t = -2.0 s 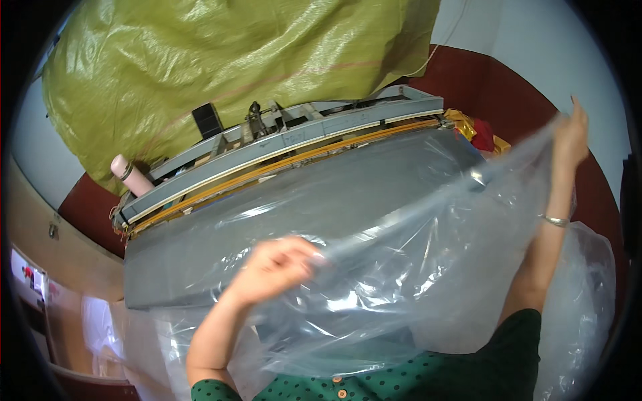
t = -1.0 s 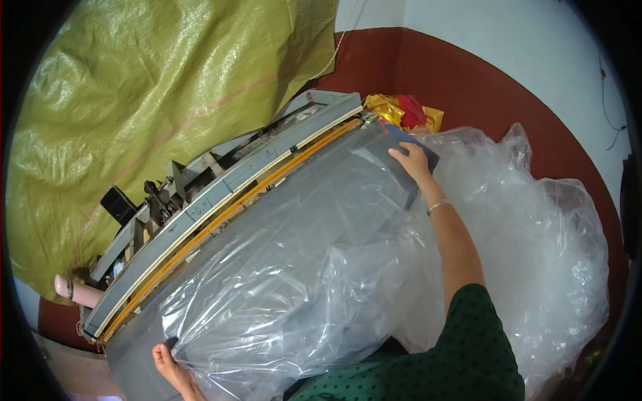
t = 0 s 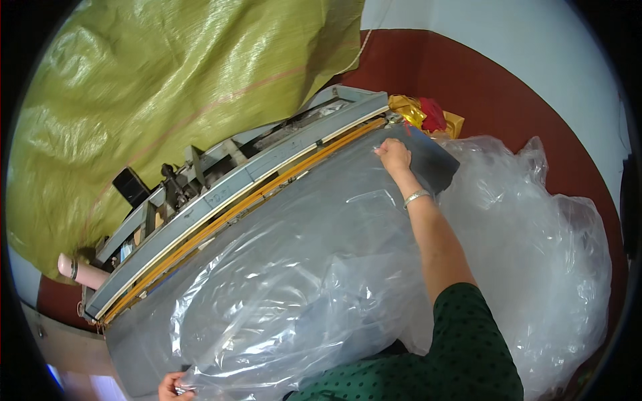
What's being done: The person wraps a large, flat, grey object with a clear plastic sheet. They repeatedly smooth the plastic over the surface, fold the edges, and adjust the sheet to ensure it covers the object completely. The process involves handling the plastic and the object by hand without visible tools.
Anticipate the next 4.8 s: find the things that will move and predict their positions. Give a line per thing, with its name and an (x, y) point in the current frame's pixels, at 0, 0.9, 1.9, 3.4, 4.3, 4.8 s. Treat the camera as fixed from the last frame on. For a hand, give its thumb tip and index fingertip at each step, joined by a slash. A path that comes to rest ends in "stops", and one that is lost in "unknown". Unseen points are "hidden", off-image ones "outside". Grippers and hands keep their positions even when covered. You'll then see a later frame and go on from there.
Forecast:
large clear plastic sheet: (301, 296) (235, 337) (255, 313) (221, 309) (235, 336) (301, 300)
left hand: (188, 390)/(180, 379) (148, 368)/(133, 359) (98, 335)/(102, 334) (112, 322)/(111, 320) (169, 339)/(163, 336) (227, 299)/(216, 290)
right hand: (377, 150)/(384, 146) (432, 140)/(436, 136) (446, 126)/(447, 125) (338, 112)/(342, 105) (232, 249)/(237, 244) (358, 170)/(363, 171)

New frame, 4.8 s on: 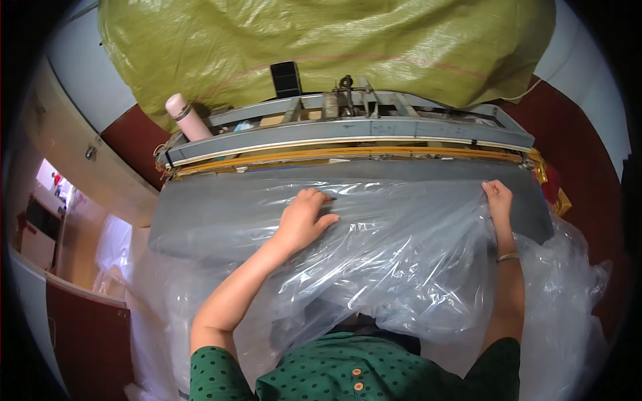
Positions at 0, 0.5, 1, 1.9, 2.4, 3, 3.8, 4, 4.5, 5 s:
large clear plastic sheet: (386, 256) (368, 273) (318, 261) (353, 238) (353, 220) (342, 224) (284, 252) (300, 254) (345, 262) (339, 260)
left hand: (333, 214)/(328, 201) (269, 302)/(272, 298) (186, 196)/(186, 194) (169, 177)/(174, 179) (176, 176)/(178, 180) (169, 183)/(168, 183) (163, 207)/(160, 203) (213, 216)/(211, 216) (231, 254)/(237, 249) (238, 283)/(224, 244)
right hand: (485, 184)/(488, 188) (544, 212)/(546, 216) (556, 218)/(557, 220) (562, 191)/(561, 193) (519, 160)/(520, 165) (523, 162)/(524, 163) (259, 201)/(264, 199) (355, 193)/(361, 188) (533, 207)/(539, 211) (537, 213)/(541, 219)

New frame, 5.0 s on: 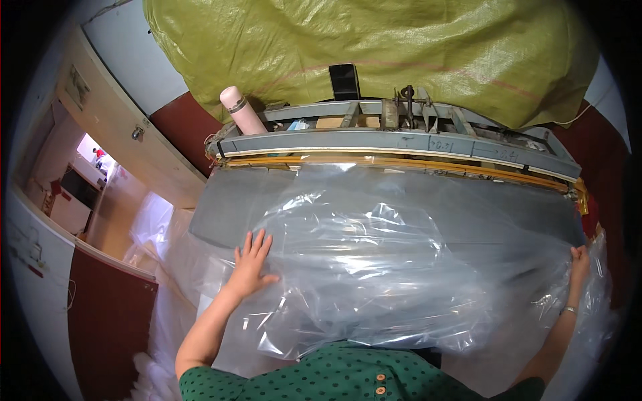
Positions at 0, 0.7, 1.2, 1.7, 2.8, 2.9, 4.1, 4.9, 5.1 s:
large clear plastic sheet: (381, 271) (392, 267) (375, 284) (391, 276) (401, 243) (400, 244) (396, 282) (375, 274) (373, 258)
left hand: (277, 278)/(269, 239) (280, 216)/(274, 219) (207, 259)/(202, 253) (305, 195)/(302, 189) (253, 162)/(252, 166) (251, 163)/(251, 166) (348, 210)/(341, 210) (326, 228)/(318, 200) (268, 275)/(262, 267)
right hand: (575, 248)/(578, 254) (576, 243)/(577, 251) (575, 244)/(576, 252) (600, 257)/(598, 259) (555, 188)/(557, 190) (556, 188)/(557, 190) (518, 200)/(523, 187) (384, 188)/(380, 193) (540, 195)/(537, 190)

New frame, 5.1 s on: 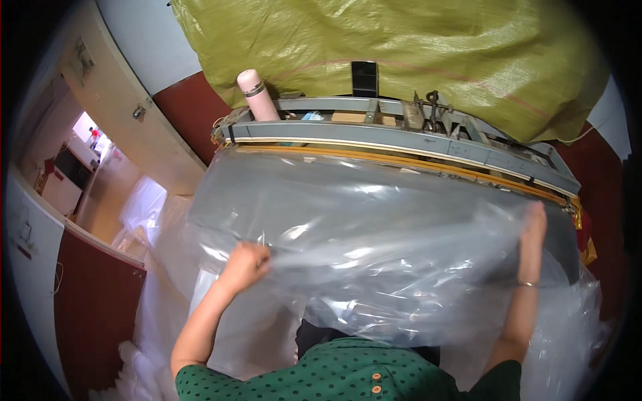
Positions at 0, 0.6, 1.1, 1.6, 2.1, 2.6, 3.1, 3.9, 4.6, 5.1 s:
large clear plastic sheet: (381, 256) (419, 280) (470, 292) (445, 293) (377, 264) (381, 272) (393, 271) (419, 259) (416, 240) (397, 236)
left hand: (273, 270)/(267, 261) (250, 188)/(242, 178) (532, 279)/(535, 256) (297, 333)/(307, 321) (119, 170)/(114, 163) (269, 213)/(267, 193) (302, 192)/(297, 185) (272, 163)/(274, 165) (268, 150)/(266, 155) (268, 160)/(265, 160)
right hand: (538, 204)/(535, 200) (568, 237)/(568, 236) (569, 229)/(564, 235) (564, 228)/(562, 236) (563, 226)/(562, 233) (574, 246)/(573, 250) (576, 247)/(575, 248) (577, 223)/(574, 222) (557, 199)/(557, 202) (549, 179)/(552, 178)

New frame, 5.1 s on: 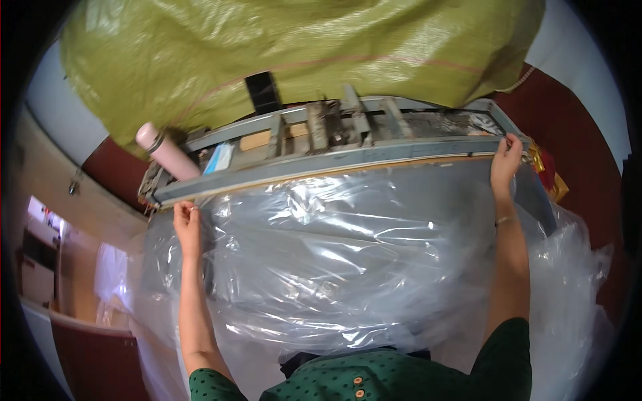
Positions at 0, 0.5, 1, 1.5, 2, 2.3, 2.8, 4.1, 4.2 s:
large clear plastic sheet: (341, 256) (330, 268) (348, 275) (362, 276) (370, 291) (368, 287) (365, 263) (372, 268) (382, 266)
left hand: (195, 206)/(192, 207) (188, 267)/(179, 261) (189, 266)/(174, 258) (209, 214)/(209, 217) (231, 237)/(224, 239) (229, 236)/(221, 233) (196, 207)/(197, 209) (243, 233)/(241, 233) (254, 235)/(251, 235)
right hand: (505, 142)/(508, 141) (424, 202)/(431, 202) (508, 227)/(514, 230) (515, 234)/(522, 236) (532, 261)/(537, 265) (536, 254)/(540, 259) (516, 175)/(517, 178) (519, 265)/(520, 271) (515, 276)/(516, 281)

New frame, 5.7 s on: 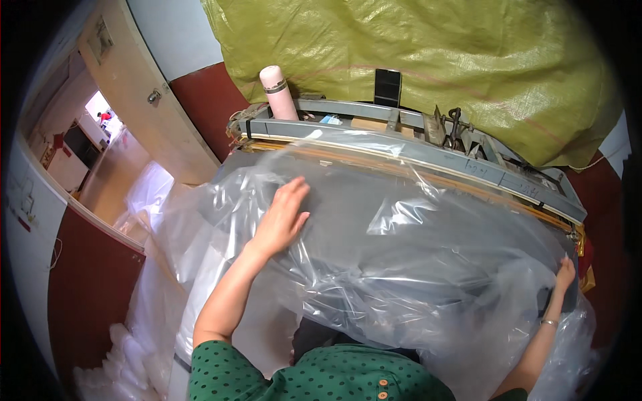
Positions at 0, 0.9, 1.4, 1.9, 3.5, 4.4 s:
large clear plastic sheet: (391, 251) (383, 272) (391, 258) (405, 253) (405, 253) (488, 297)
clear plastic sheet: (206, 291) (206, 291) (206, 291) (184, 287) (112, 231) (426, 288)
left hand: (305, 215)/(307, 188) (238, 173)/(229, 164) (178, 215)/(176, 211) (209, 278)/(209, 275) (105, 334)/(92, 328) (463, 218)/(465, 195)
right hand: (566, 257)/(564, 260) (570, 264)/(571, 268) (581, 250)/(584, 251) (511, 152)/(513, 149) (378, 61)/(363, 59) (480, 317)/(482, 311)

